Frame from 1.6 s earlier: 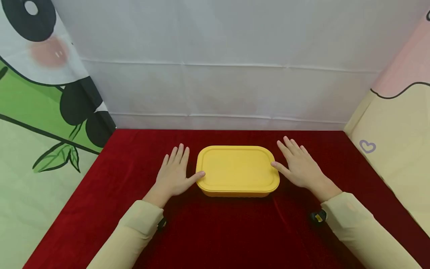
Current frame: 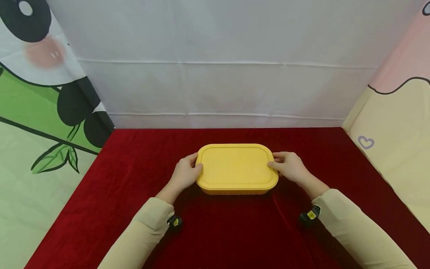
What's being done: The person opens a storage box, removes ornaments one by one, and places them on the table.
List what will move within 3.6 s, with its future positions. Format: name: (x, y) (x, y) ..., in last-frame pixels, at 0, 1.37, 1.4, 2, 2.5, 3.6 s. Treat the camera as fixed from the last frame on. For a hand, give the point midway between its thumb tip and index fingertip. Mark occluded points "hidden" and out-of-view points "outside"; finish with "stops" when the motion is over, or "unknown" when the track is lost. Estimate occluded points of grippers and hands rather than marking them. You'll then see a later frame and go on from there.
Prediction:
yellow plastic box lid: (237, 166) (231, 163) (231, 163) (220, 164) (210, 164) (188, 164)
left hand: (194, 157) (189, 153) (188, 153) (176, 155) (163, 154) (141, 153)
right hand: (264, 159) (259, 154) (258, 154) (249, 153) (243, 152) (223, 153)

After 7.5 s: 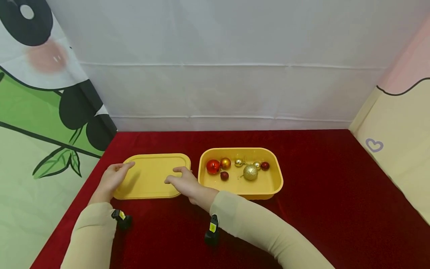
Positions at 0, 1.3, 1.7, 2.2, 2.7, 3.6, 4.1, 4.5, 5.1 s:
right hand: (164, 174) (174, 169) (187, 172) (209, 173) (228, 170) (240, 170) stops

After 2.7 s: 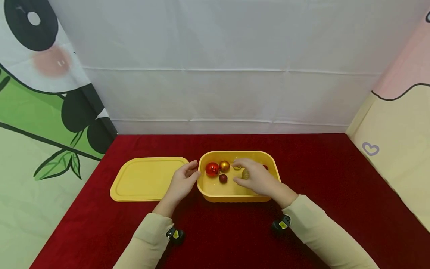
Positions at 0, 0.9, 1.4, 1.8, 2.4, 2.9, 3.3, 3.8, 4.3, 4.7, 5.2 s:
large glittery gold ball ornament: (247, 175) (250, 174) (249, 174) (248, 175) (247, 173) (252, 169) (261, 166) (270, 160) (278, 155) (286, 151) (297, 147)
right hand: (227, 172) (238, 172) (239, 174) (239, 173) (239, 172) (245, 169) (254, 165) (262, 158) (271, 154) (279, 149) (291, 144)

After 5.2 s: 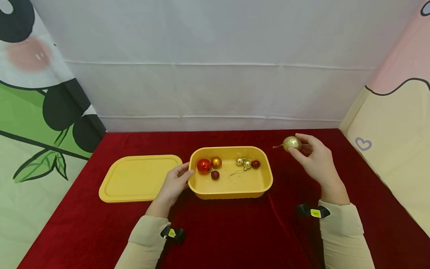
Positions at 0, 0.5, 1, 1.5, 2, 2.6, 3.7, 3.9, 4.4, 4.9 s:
large glittery gold ball ornament: (292, 144) (300, 142) (301, 148) (298, 155) (295, 162) stops
right hand: (286, 142) (294, 139) (294, 146) (291, 153) (289, 161) (288, 162) (280, 157) (277, 156) (265, 156) (253, 158)

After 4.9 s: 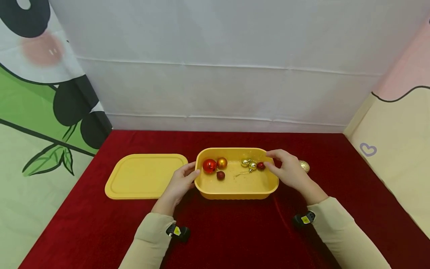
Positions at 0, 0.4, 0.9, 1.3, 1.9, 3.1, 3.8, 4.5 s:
small shiny gold ball ornament: (253, 166) (253, 166) (253, 166) (253, 166) (252, 167) (251, 165) (253, 162) (261, 161)
right hand: (259, 159) (251, 162) (245, 166) (243, 167) (243, 168) (241, 167) (244, 164) (254, 162)

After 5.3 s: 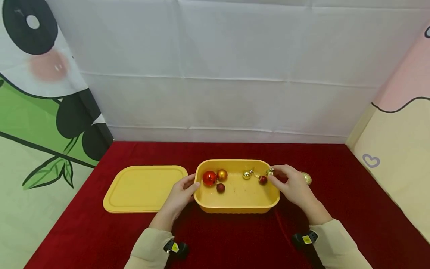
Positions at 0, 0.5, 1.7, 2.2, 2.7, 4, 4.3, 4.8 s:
small shiny gold ball ornament: (270, 171) (277, 170) (299, 166) (310, 166) (315, 168) (317, 179) stops
right hand: (263, 173) (269, 171) (292, 167) (302, 166) (309, 168) (309, 178) stops

